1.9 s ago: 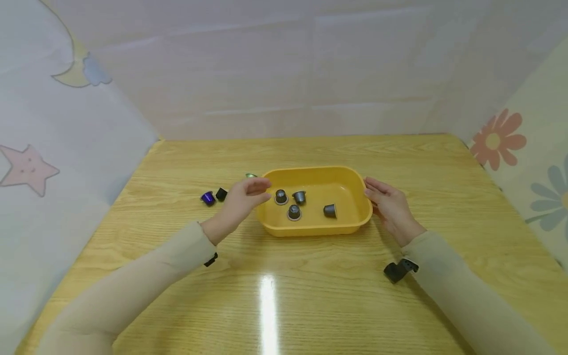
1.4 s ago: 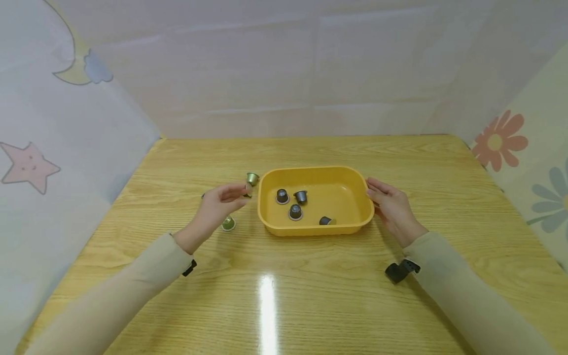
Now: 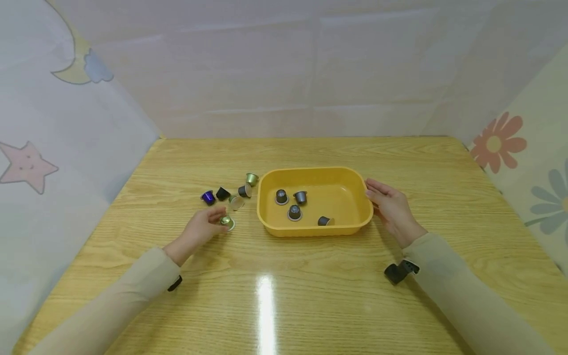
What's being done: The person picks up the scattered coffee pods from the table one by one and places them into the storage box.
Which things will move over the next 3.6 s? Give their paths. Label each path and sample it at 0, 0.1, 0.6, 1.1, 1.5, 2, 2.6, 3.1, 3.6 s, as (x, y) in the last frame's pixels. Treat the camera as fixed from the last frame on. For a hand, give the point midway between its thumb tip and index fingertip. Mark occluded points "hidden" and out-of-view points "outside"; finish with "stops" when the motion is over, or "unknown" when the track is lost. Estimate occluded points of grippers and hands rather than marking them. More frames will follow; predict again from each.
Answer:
green coffee pod: (227, 223) (227, 223) (230, 221) (232, 210) (240, 200) (257, 196) (280, 196) (294, 198) (305, 196)
left hand: (232, 218) (233, 218) (235, 217) (238, 206) (244, 196) (261, 193) (283, 191) (298, 194) (310, 192)

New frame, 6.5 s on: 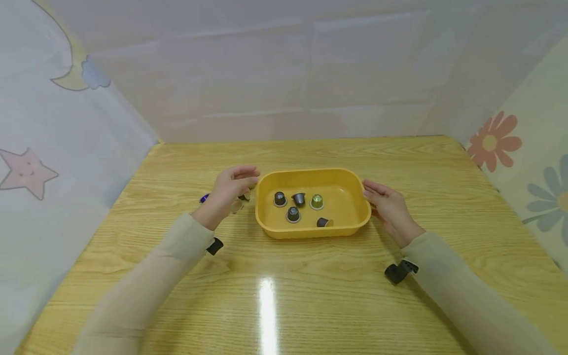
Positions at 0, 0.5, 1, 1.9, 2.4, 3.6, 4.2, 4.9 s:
green coffee pod: (236, 207) (236, 207) (236, 207) (236, 207) (235, 206) (238, 199) (244, 197) (258, 196)
left hand: (262, 172) (244, 179) (236, 187) (239, 197) (242, 200) (243, 196) (248, 194) (263, 193)

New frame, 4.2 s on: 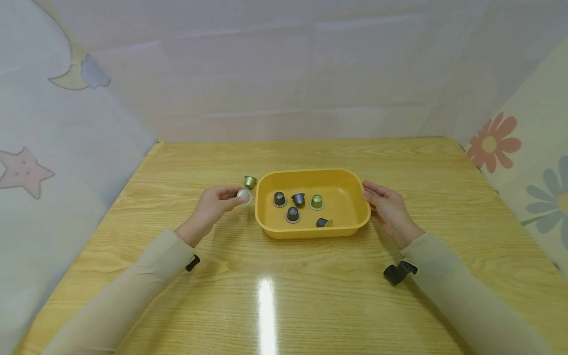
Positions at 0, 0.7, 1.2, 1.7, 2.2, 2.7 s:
green coffee pod: (243, 196) (258, 195) (269, 196) (278, 197) (287, 198) (300, 200)
left hand: (247, 193) (263, 193) (274, 193) (282, 193) (292, 195) (305, 197)

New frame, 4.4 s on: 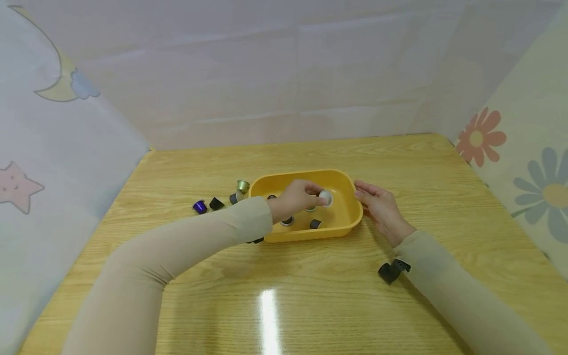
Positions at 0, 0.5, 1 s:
green coffee pod: (325, 198) (332, 223) (332, 223)
left hand: (333, 198) (326, 194) (299, 189)

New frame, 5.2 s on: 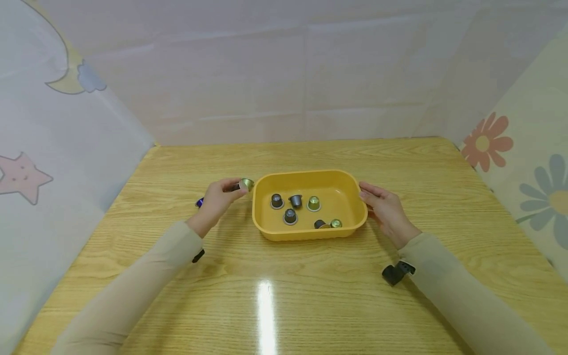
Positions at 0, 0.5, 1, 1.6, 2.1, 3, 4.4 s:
dark gray coffee pod: (240, 186) (249, 183) (257, 184) (270, 188) (283, 190) (302, 196) (331, 188)
left hand: (249, 184) (257, 181) (267, 182) (280, 187) (294, 190) (314, 196) (345, 191)

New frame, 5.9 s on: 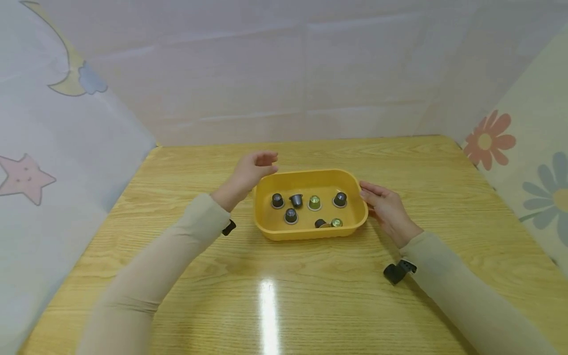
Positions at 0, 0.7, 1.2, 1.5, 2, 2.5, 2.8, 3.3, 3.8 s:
left hand: (284, 161) (261, 164) (256, 172) (254, 175) (252, 176) (255, 178) (256, 181) (253, 180) (251, 177)

